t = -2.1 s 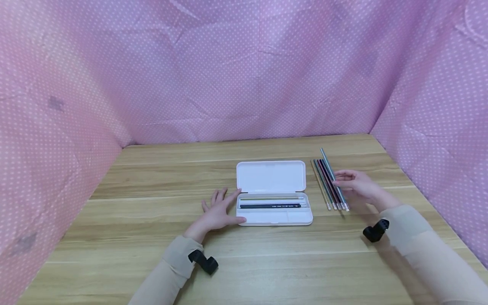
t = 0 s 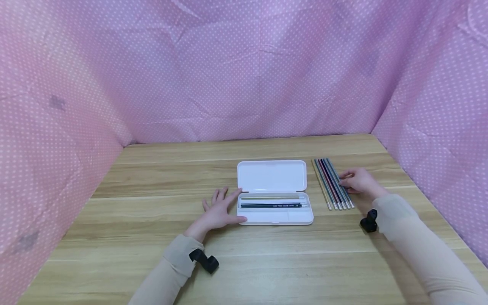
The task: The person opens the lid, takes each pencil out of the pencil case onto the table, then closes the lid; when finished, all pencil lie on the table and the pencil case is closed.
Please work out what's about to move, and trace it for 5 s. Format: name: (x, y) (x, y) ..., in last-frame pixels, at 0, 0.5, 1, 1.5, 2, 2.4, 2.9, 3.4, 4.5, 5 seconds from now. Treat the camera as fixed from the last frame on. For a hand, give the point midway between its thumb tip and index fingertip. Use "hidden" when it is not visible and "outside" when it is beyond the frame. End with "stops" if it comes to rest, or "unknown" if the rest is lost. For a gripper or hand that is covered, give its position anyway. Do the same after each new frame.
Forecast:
right hand: (340, 182) (340, 182) (339, 177) (324, 172) (302, 180) (284, 193) (271, 202) (270, 207) stops

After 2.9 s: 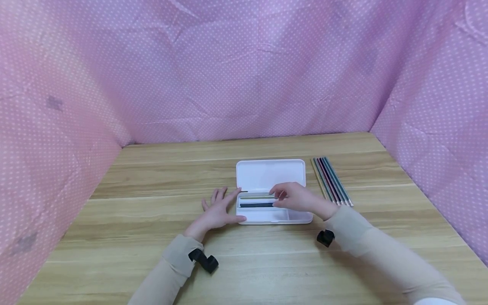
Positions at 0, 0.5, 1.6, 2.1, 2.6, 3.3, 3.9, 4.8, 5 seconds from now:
black pencil: (272, 206) (272, 206) (273, 206) (273, 205) (273, 202) (284, 190) (303, 178) (345, 173) (350, 173)
right hand: (270, 202) (269, 206) (269, 209) (270, 208) (269, 205) (280, 191) (300, 175) (341, 167) (347, 168)

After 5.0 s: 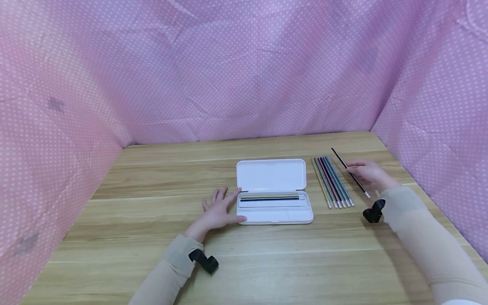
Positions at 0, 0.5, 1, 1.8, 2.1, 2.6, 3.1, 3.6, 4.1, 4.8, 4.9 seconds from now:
black pencil: (351, 173) (352, 180) (349, 181) (346, 180) stops
right hand: (348, 167) (349, 176) (348, 178) (344, 177) (343, 177) (342, 177) (342, 176) (329, 167) (299, 175) (273, 194) (272, 196)

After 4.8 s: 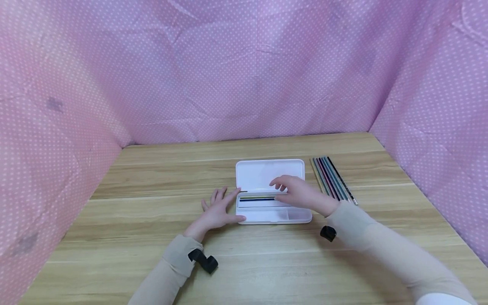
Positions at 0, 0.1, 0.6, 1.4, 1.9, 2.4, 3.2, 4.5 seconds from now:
dark blue striped pencil: (271, 200) (271, 200) (271, 200) (272, 202) (272, 202) (273, 196) (276, 187) (317, 176)
right hand: (272, 194) (271, 195) (273, 202) (276, 204) (277, 204) (275, 200) (279, 192) (319, 178)

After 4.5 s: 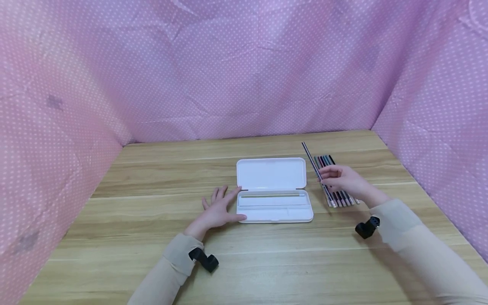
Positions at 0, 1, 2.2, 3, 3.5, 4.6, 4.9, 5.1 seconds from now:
dark blue striped pencil: (319, 175) (346, 167) (348, 177) stops
right hand: (321, 177) (344, 170) (349, 179) (349, 180) (348, 181) (336, 169) (320, 171) (311, 175)

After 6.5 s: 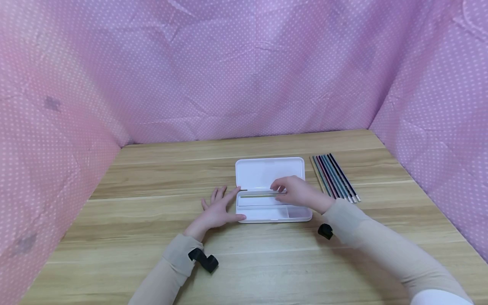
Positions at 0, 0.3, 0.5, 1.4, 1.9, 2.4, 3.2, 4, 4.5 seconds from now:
yellow pencil: (272, 196) (272, 196) (273, 196) (273, 201) (274, 198) (273, 189) (287, 190) (336, 176) (353, 170)
right hand: (272, 196) (272, 198) (273, 200) (276, 203) (276, 201) (275, 193) (289, 194) (336, 179) (351, 172)

